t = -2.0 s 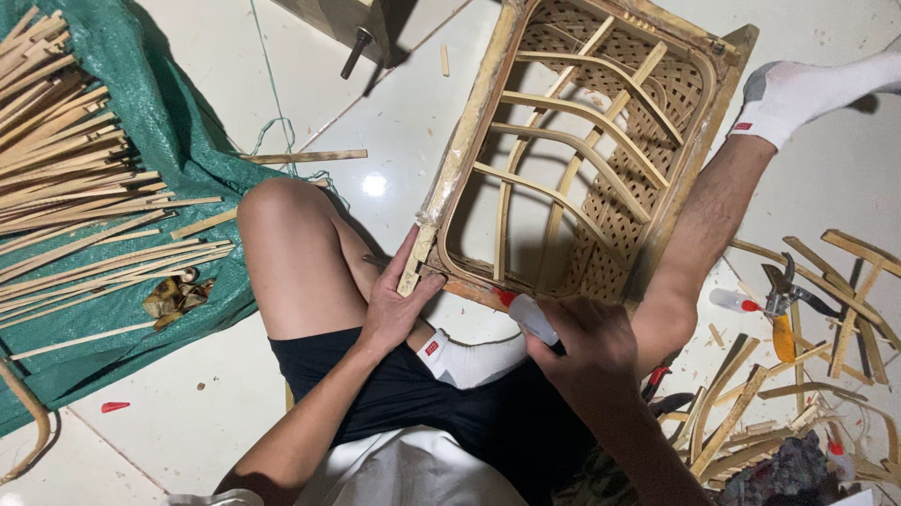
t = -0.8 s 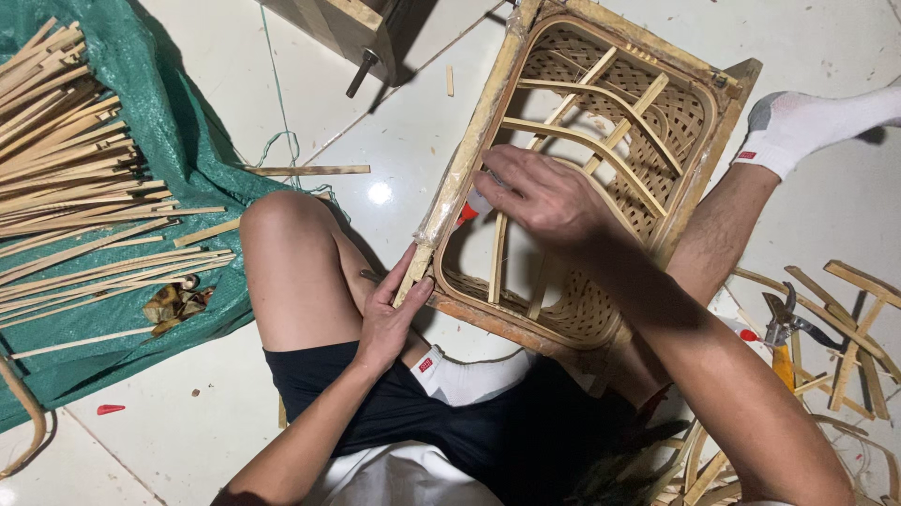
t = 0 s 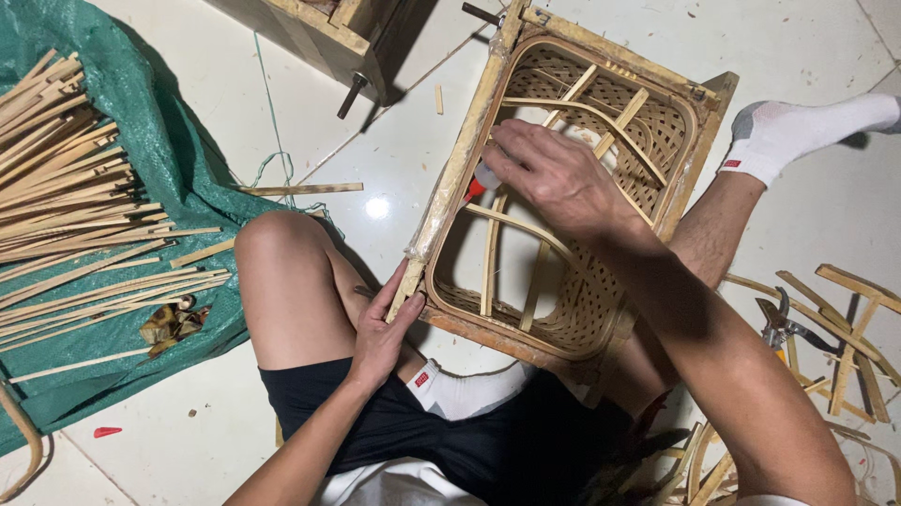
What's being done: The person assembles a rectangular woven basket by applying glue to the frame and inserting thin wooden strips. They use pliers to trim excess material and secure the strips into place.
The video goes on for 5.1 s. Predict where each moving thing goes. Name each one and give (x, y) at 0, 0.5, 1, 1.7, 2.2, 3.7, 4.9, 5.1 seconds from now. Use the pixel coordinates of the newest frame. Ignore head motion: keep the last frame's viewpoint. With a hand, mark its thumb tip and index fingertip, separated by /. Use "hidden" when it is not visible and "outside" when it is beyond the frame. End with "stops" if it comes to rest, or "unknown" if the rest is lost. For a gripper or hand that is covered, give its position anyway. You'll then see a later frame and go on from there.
woven basket in wooden mold frame: (560, 197) (561, 198) (555, 201) (557, 205) (553, 201) (555, 216) (562, 234) (597, 227)
small glue bottle with red nozzle: (487, 174) (518, 129) (544, 89) (562, 45) (566, 6) (790, 238) (705, 173) (705, 173)
left hand: (420, 299)/(406, 260) (419, 299)/(407, 261) (420, 299)/(406, 261) (419, 299)/(405, 262) (417, 303)/(402, 268) (402, 283)/(403, 261) (537, 22)/(547, 68) outside/(578, 29)
right hand: (509, 170)/(487, 149) (545, 114)/(523, 101) (569, 83)/(549, 63) (598, 29)/(571, 12) outside (777, 253)/(781, 241) (693, 184)/(683, 181) (749, 170)/(716, 162)

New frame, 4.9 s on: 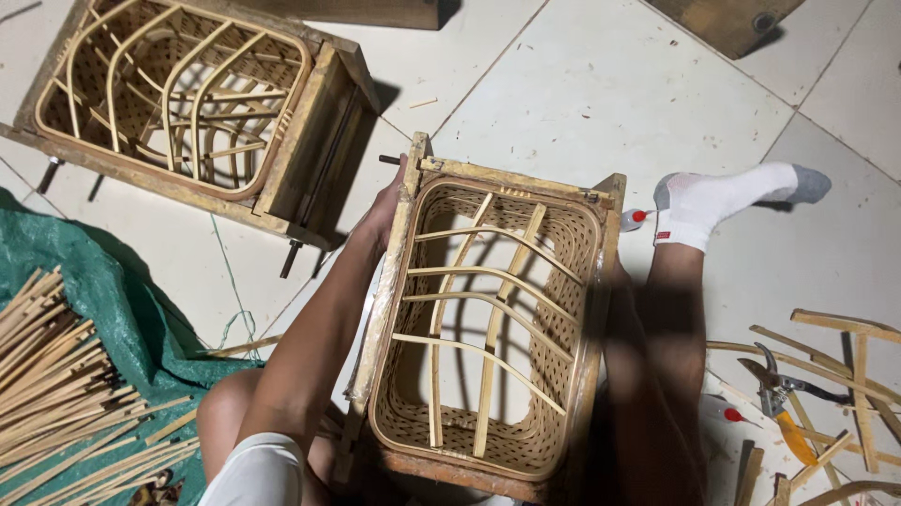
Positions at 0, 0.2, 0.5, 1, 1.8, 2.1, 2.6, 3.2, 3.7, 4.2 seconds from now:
woven basket in wooden mold frame: (481, 323) (491, 318) (550, 199) (483, 288) (489, 299) (472, 285) stops
small glue bottle with red nozzle: (632, 219) (632, 219) (632, 219) (632, 219) (631, 236) (614, 260) (429, 254) (420, 246) (415, 245) (413, 308)
left hand: (404, 156)/(437, 180) (402, 130)/(439, 152) (241, 6)/(388, 12) (380, 394)/(381, 381) (370, 347)/(319, 300) (411, 284)/(355, 250) (391, 276)/(370, 269) (387, 278)/(363, 260) stops
right hand: (607, 240)/(603, 237) (634, 224)/(612, 220) (893, 206)/(754, 142) (535, 426)/(538, 410) (619, 225)/(635, 231) (598, 276)/(615, 266) (417, 268)/(433, 265) (417, 256)/(432, 267) (416, 254)/(426, 259) (420, 329)/(425, 325)

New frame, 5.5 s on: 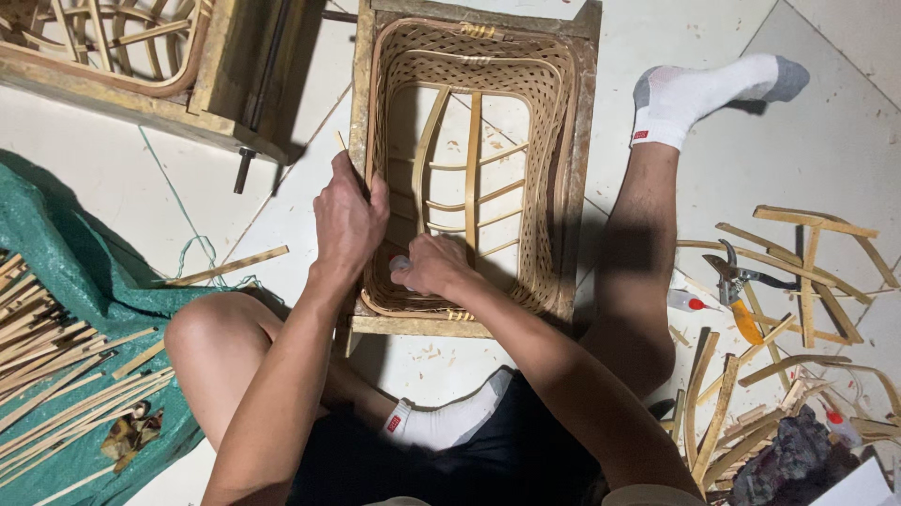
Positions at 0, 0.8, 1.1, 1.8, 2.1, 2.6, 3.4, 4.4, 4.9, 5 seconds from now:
woven basket in wooden mold frame: (472, 169) (522, 214) (520, 211) (498, 224) (495, 232) (489, 235) (489, 235) (481, 238) (492, 272) (492, 272)
small glue bottle with red nozzle: (400, 264) (735, 264) (736, 222) (708, 208) stops
knife with long wooden handle: hidden hidden hidden hidden (655, 453) (640, 437) (727, 476) (508, 431) stops
left hand: (374, 178)/(348, 161) (532, 380)/(525, 310) (536, 362)/(521, 312) (583, 350)/(565, 341) (570, 361)/(554, 353) (489, 310)/(496, 304) (496, 319)/(504, 322) (512, 358)/(513, 360) (538, 374)/(535, 365) (494, 330)/(485, 303)
right hand: (403, 276)/(423, 283) (710, 259)/(728, 263) (718, 214)/(741, 217) (633, 435)/(642, 422) (654, 461)/(660, 458) (633, 440)/(659, 437) (712, 470)/(725, 464) (492, 427)/(501, 392) (494, 411)/(503, 389) (498, 435)/(514, 398)

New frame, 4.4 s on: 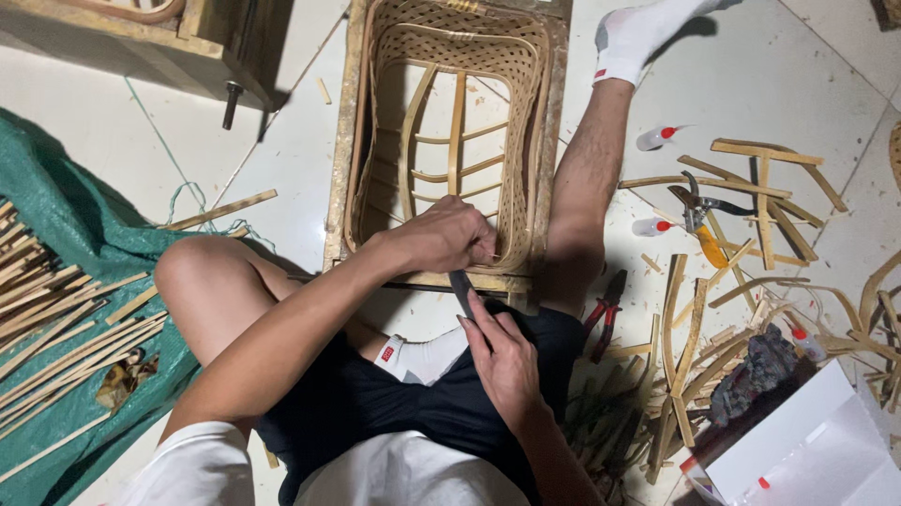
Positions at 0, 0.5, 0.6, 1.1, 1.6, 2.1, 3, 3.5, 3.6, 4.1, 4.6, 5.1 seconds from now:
woven basket in wooden mold frame: (448, 138) (457, 145) (457, 145) (449, 146) (456, 140) (450, 141) (452, 119) (452, 126) (452, 125) (449, 123) stops
knife with long wooden handle: (481, 326) (482, 325) (487, 325) (556, 314) (553, 309) (570, 300) (459, 299) (457, 267) (462, 274) (463, 284) (449, 320) (486, 243)
left hand: (482, 259)/(483, 262) (505, 246)/(503, 245) (462, 200)/(453, 183) (489, 299)/(488, 255) (494, 296)/(492, 253) (483, 300)/(492, 243) (374, 229)/(345, 191) (372, 225)/(348, 191) (367, 223)/(348, 188) (382, 232)/(346, 190) stops
right hand: (466, 325)/(473, 290) (468, 314)/(476, 292) (472, 334)/(486, 299) (562, 325)/(549, 291) (559, 333)/(553, 289) (574, 335)/(573, 279) (401, 282)/(411, 273) (392, 255)/(412, 275) (408, 269)/(417, 281) (396, 273)/(408, 280) (409, 299)/(415, 269) (454, 245)/(458, 242)

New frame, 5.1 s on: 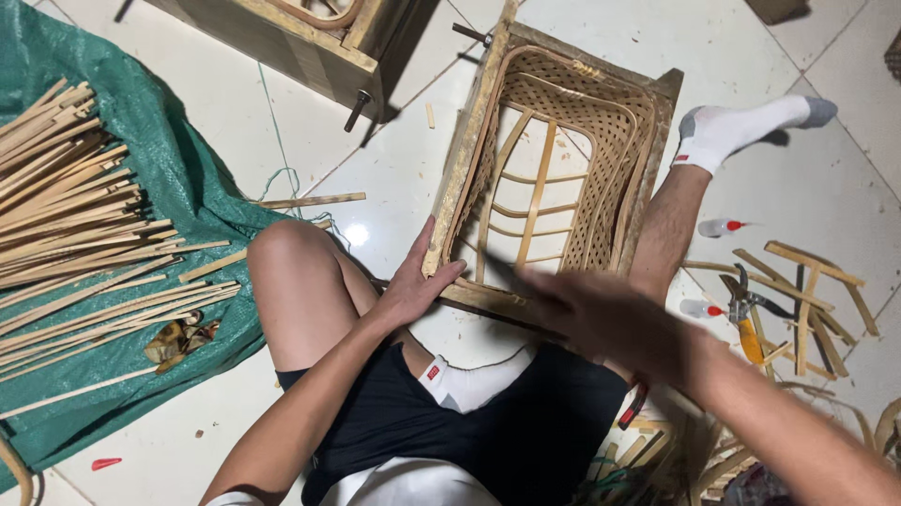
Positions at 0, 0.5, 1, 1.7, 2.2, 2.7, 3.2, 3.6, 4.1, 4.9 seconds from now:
woven basket in wooden mold frame: (549, 183) (542, 184) (545, 178) (543, 180) (548, 174) (542, 176) (548, 176) (538, 175) (548, 183) (554, 205)
knife with long wooden handle: (570, 312) (549, 138) (494, 91) (449, 30) (547, 118) (514, 101) (500, 95) (423, 85) (547, 276) (673, 470)
left hand: (463, 266)/(426, 216) (463, 253)/(446, 210) (454, 259)/(452, 214) (445, 267)/(416, 234) (456, 243)/(412, 198) (447, 257)/(440, 217) (442, 259)/(437, 226) (446, 256)/(392, 214) (437, 257)/(404, 213) (453, 240)/(423, 226)
right hand: (542, 308)/(538, 302) (518, 175)/(514, 157) (491, 168)/(502, 159) (454, 105)/(467, 112) (497, 188)/(490, 162) (465, 207)/(431, 148) (470, 178)/(491, 175) (421, 171)/(431, 169) (456, 97)/(471, 104) (648, 415)/(662, 406)

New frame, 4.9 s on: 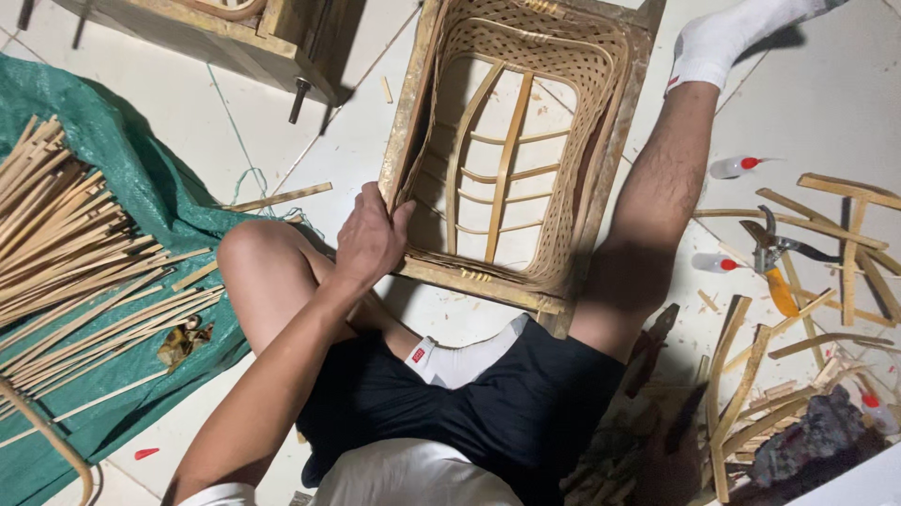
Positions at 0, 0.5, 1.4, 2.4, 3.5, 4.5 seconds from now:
knife with long wooden handle: (683, 422) (661, 394) stops
hammer: hidden hidden hidden hidden (707, 379) (408, 285)
left hand: (409, 203)/(378, 193) (416, 208)/(368, 166) (434, 161)/(383, 102) (425, 169)/(381, 136) (441, 156)/(405, 137) (431, 150)/(399, 138)
right hand: (658, 365)/(677, 353) (433, 298)/(443, 248) (423, 266)/(435, 256) (407, 286)/(427, 243) (638, 401)/(633, 402) (430, 328)/(436, 300)

